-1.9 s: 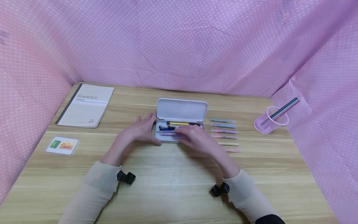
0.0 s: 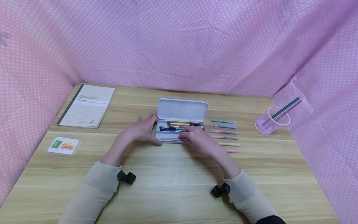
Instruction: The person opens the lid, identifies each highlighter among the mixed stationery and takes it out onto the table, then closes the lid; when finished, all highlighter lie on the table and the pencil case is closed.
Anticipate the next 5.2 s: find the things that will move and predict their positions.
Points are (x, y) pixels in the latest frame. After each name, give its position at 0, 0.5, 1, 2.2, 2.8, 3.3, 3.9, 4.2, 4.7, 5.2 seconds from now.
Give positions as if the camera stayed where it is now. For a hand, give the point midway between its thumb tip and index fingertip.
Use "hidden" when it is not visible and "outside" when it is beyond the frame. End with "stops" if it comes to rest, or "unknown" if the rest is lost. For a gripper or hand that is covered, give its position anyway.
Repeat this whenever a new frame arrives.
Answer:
purple highlighter: (172, 138) (172, 138) (178, 138) (224, 153) (224, 155) stops
right hand: (179, 141) (179, 140) (186, 139) (234, 156) (234, 157) (234, 157) (233, 156) (230, 148) (217, 111) (204, 108)

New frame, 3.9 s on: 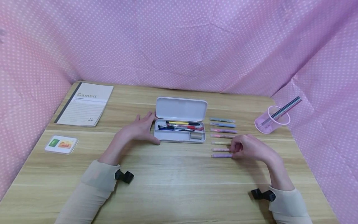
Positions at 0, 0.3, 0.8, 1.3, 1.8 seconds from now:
right hand: (232, 156) (229, 148) (216, 110) (203, 107) unknown

